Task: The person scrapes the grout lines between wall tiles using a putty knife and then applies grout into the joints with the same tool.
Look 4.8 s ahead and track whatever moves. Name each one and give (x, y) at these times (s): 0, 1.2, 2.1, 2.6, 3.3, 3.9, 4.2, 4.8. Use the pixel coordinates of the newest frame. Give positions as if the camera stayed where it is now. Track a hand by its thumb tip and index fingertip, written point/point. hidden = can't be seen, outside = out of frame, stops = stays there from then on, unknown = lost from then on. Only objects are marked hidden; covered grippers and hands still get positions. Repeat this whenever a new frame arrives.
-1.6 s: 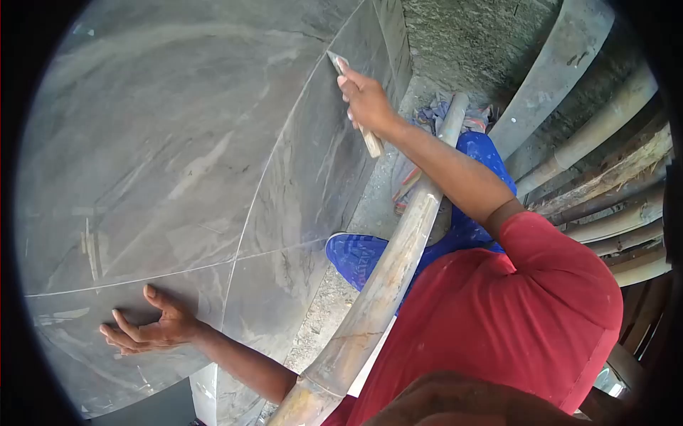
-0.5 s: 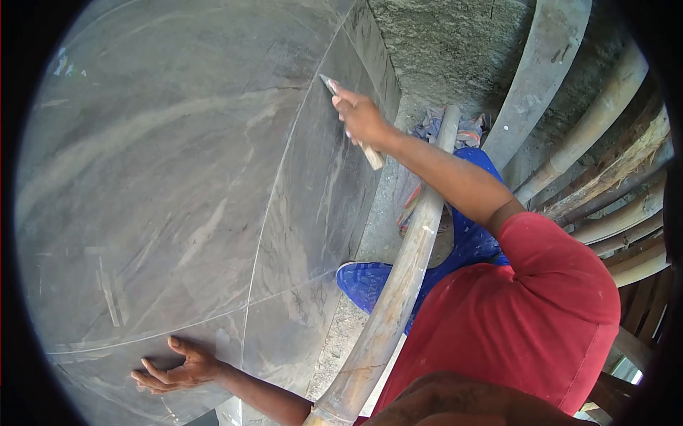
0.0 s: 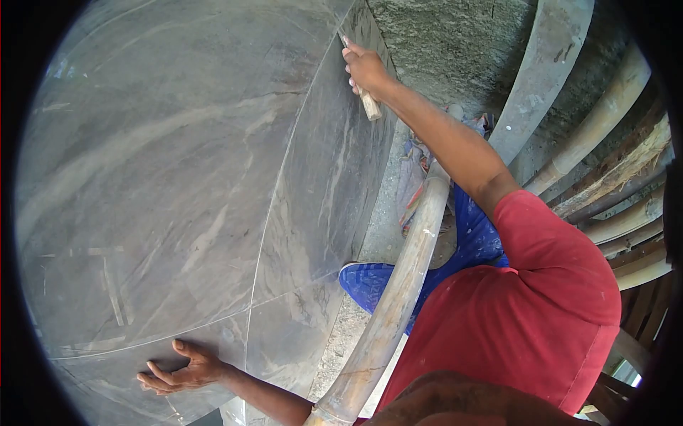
putty knife with wooden handle: (359, 77) (360, 77) (360, 77) (360, 68) (358, 69) (357, 67) (355, 73) (355, 92)

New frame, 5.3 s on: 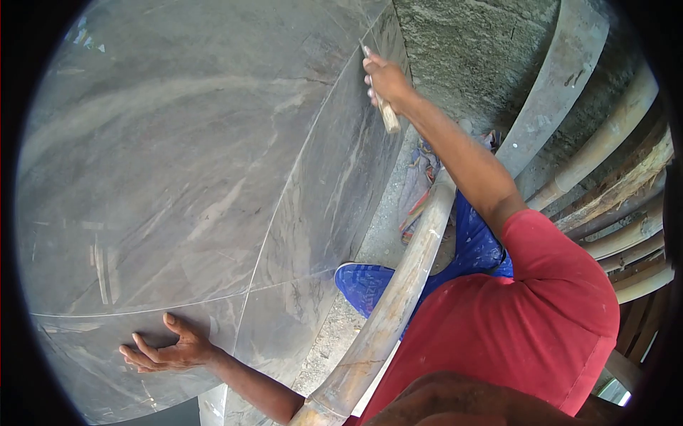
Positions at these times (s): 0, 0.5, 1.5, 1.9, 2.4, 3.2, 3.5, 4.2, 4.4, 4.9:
putty knife with wooden handle: (378, 87) (372, 112) (363, 122) (356, 140) (350, 154) (340, 181) (337, 196) (342, 167) (343, 169) (347, 171)
right hand: (365, 63)/(366, 53) (358, 90)/(356, 77) (351, 101)/(350, 88) (343, 118)/(342, 102) (336, 136)/(332, 116) (321, 164)/(316, 142) (321, 172)/(318, 150) (326, 148)/(327, 129) stops

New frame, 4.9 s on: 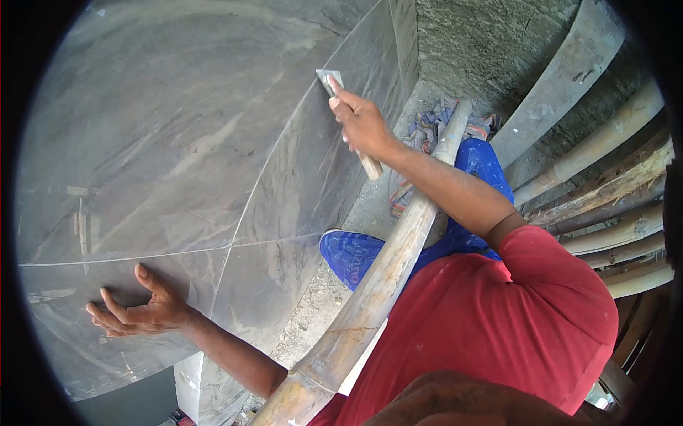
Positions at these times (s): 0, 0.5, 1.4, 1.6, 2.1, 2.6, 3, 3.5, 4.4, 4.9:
putty knife with wooden handle: (350, 124) (354, 122) (349, 126) (359, 100) (366, 92) (368, 91) (368, 92) (375, 84) (398, 62) (393, 74)
right hand: (336, 99)/(334, 80) (337, 98)/(332, 80) (331, 105)/(330, 86) (345, 83)/(346, 66) (351, 70)/(352, 55) (355, 67)/(355, 51) (355, 71)/(354, 56) (363, 60)/(360, 48) (382, 39)/(380, 29) (375, 54)/(367, 43)

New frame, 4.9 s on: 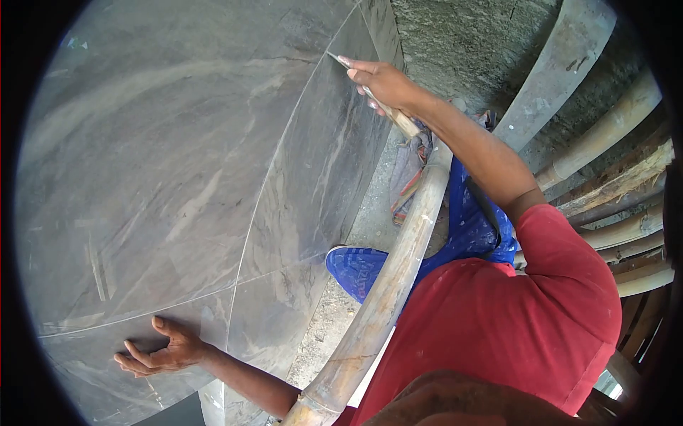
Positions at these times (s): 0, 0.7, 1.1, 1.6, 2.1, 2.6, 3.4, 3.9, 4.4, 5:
putty knife with wooden handle: (372, 94) (372, 81) (373, 95) (367, 96) (400, 35) (398, 38) (397, 34) (396, 36) (396, 42) (392, 50)
right hand: (350, 76)/(341, 63) (354, 59)/(350, 50) (350, 75)/(344, 63) (342, 80)/(341, 66) (378, 15)/(374, 7) (376, 20)/(369, 9) (382, 16)/(375, 7) (379, 17)/(373, 7) (379, 21)/(373, 12) (374, 31)/(366, 20)

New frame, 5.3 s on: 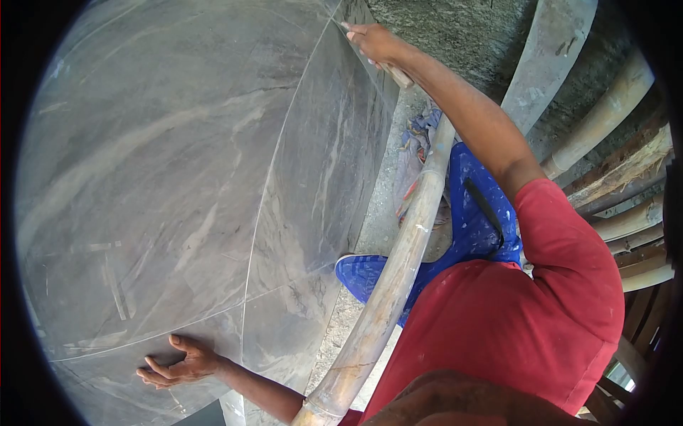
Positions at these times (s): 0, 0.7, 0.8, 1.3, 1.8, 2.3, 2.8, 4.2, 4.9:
putty knife with wooden handle: (374, 53) (359, 75) (344, 125) (350, 167) (343, 133) (340, 99) (328, 103) (314, 186) (330, 167)
left hand: (170, 335)/(145, 357) (166, 332)/(145, 357) (168, 332)/(145, 356) (251, 333)/(233, 343) (262, 334)/(241, 357) (234, 329)/(212, 379) stops
right hand: (349, 37)/(343, 26) (331, 56)/(331, 43) (314, 113)/(313, 94) (327, 171)/(316, 138) (334, 149)/(296, 142) (334, 116)/(299, 117) (324, 116)/(290, 125) (312, 200)/(274, 193) (307, 169)/(296, 140)

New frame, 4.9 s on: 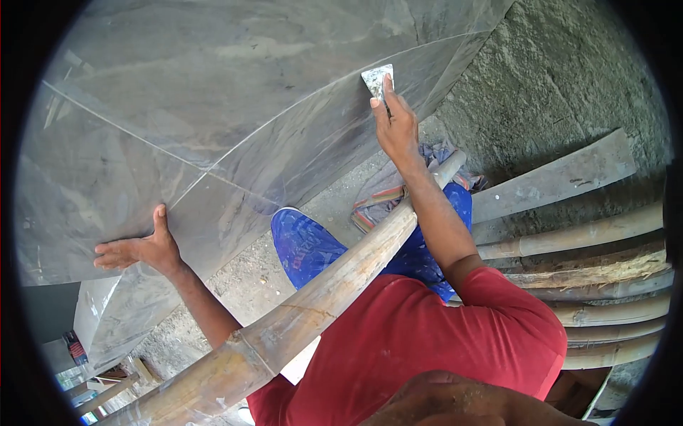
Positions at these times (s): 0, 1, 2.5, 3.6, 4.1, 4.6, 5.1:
putty knife with wooden handle: (391, 117) (401, 127) (385, 122) (404, 135) (399, 120) (386, 124) (385, 127)
left hand: (163, 201)/(98, 251) (164, 202)/(97, 249) (391, 104)/(385, 92) (324, 220)/(313, 209) (321, 226)/(311, 216) (320, 225)/(312, 214) unknown
right hand: (373, 103)/(386, 76) (394, 105)/(406, 92) (389, 78)/(377, 91) (395, 101)/(410, 91) (393, 88)/(398, 71) (381, 89)/(384, 74) (377, 94)/(377, 74)

